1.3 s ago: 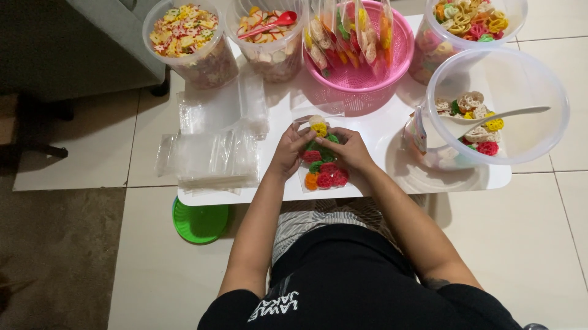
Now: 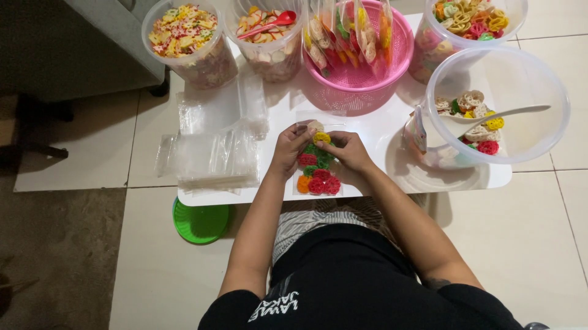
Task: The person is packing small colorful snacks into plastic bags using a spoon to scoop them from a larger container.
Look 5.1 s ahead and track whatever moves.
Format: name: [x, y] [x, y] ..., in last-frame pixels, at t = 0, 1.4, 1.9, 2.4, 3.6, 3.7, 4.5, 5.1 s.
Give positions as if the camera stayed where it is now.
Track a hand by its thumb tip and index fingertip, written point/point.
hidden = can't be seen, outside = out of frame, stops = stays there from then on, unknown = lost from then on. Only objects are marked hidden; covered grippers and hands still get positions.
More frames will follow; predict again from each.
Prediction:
left hand: [315, 130]/[314, 122] [314, 129]/[320, 123] [306, 122]/[317, 117] [309, 124]/[317, 121] [323, 134]/[322, 133] [322, 135]/[321, 134] [309, 125]/[315, 130] [324, 134]/[323, 133]
right hand: [315, 146]/[315, 137] [313, 145]/[317, 145] [320, 135]/[319, 132] [324, 124]/[321, 126] [318, 135]/[323, 133] [319, 136]/[324, 133] [332, 119]/[321, 130] [322, 134]/[326, 130]

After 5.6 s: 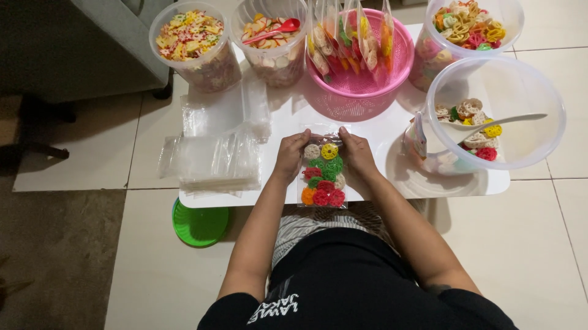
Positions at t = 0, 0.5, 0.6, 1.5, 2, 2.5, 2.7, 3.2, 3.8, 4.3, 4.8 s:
clear bag of colorful wheel snacks: [322, 170] [320, 166] [321, 163] [323, 163] [322, 161] [349, 48] [357, 43] [385, 79] [361, 52] [372, 59] [366, 62]
left hand: [309, 129]/[320, 136] [303, 127]/[315, 132] [304, 127]/[315, 131] [307, 127]/[317, 131] [308, 123]/[317, 129] [314, 22]/[325, 21] [332, 10]/[343, 10] [358, 75]/[364, 51] [358, 65]/[353, 61] [352, 69]/[355, 63] [358, 75]/[351, 62]
right hand: [338, 128]/[331, 140] [503, 295]/[505, 318] outside outside [348, 225]/[348, 218] [337, 180]/[335, 183] [337, 180]/[337, 182] stops

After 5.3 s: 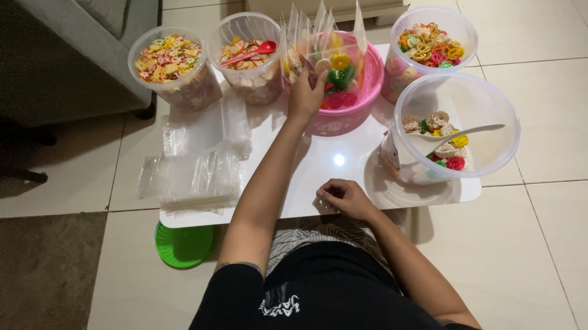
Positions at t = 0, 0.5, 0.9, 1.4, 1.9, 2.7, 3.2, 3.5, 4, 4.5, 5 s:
clear bag of colorful wheel snacks: [336, 73] [347, 71] [355, 66] [354, 27] [352, 50] [352, 62] stops
clear plastic zip bag: hidden hidden hidden hidden hidden hidden hidden hidden [203, 140] [190, 131] [276, 172]
clear bag of orange snacks: [361, 50] [370, 48] [379, 52] [372, 61] [371, 68] stops
left hand: [329, 72]/[321, 79] [342, 82]/[334, 89] [354, 99]/[344, 92] [356, 58]/[353, 62] [358, 71]/[351, 46] [356, 93]/[342, 73] [210, 154]/[192, 142] [215, 145]/[200, 141] [216, 132]/[223, 139] [205, 132]/[204, 131] [299, 185]/[297, 190]
right hand: [319, 193]/[319, 194] [318, 194]/[319, 194] [319, 193]/[318, 194] [319, 192]/[318, 197] [319, 194]/[318, 199] [318, 193]/[317, 195] [315, 183]/[315, 187] [304, 188]/[306, 187] [304, 186]/[307, 188] [304, 186]/[308, 189] [313, 180]/[308, 182]

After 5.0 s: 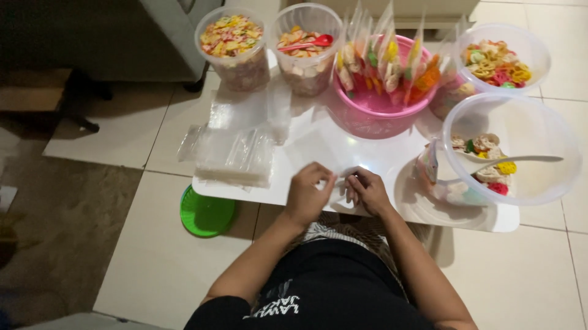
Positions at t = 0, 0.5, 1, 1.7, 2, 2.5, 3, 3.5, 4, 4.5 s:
clear plastic zip bag: [317, 158] [327, 159] [332, 173] [334, 195] [326, 206] [334, 212] [345, 196] [349, 150] [345, 153] [344, 150]
white plastic spoon: [492, 162] [492, 162] [492, 162] [492, 162] [492, 162] [492, 162] [492, 162] [492, 162] [492, 162] [449, 174]
large clear tub of wheel snacks: [498, 151] [498, 151] [498, 151] [498, 151] [498, 151] [498, 151] [498, 151] [503, 156] [466, 157] [461, 158]
left hand: [336, 175]/[333, 180] [348, 192]/[343, 185] [344, 205]/[351, 149] [350, 216]/[365, 194] [344, 225]/[359, 203] [354, 236]/[367, 213] [350, 218]/[363, 190] [361, 162]/[349, 124] [359, 167]/[347, 130] [356, 162]/[345, 128]
right hand: [348, 175]/[342, 176] [352, 181]/[344, 179] [342, 179]/[363, 161] [341, 211]/[325, 198] [338, 222]/[320, 198] [344, 230]/[331, 212] [360, 219]/[356, 217] [448, 164]/[462, 153] [407, 168]/[413, 160] [459, 177]/[465, 175]

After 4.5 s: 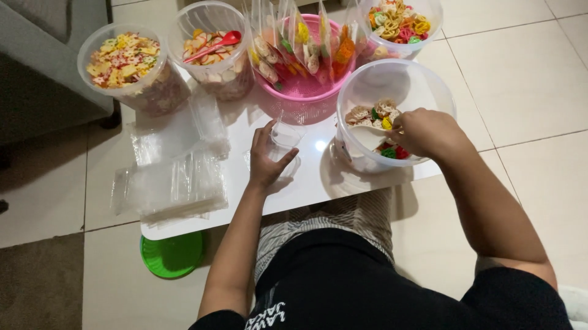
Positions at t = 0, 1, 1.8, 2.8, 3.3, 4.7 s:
white plastic spoon: [384, 135] [391, 115] [383, 129] [339, 101] [374, 76] [377, 99]
right hand: [394, 135]/[398, 130] [403, 120]/[404, 123] [389, 132]/[391, 126] [356, 102]/[367, 110] [395, 82]/[401, 82] [399, 101]/[412, 112]

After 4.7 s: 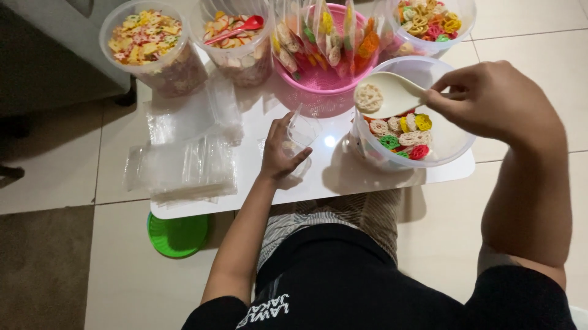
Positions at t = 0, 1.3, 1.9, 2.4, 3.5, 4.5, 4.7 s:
white plastic spoon: [405, 93] [400, 128] [395, 116] [395, 98] [391, 127] [408, 122] [416, 117]
white wheel snack: [368, 97] [289, 142] stops
white wheel snack: hidden hidden [366, 119] [358, 104] hidden hidden hidden
right hand: [425, 98]/[437, 111] [413, 127]/[418, 126] [400, 119]/[411, 121] [408, 103]/[421, 116] [400, 129]/[403, 127] [416, 124]/[427, 132] [426, 119]/[438, 127]

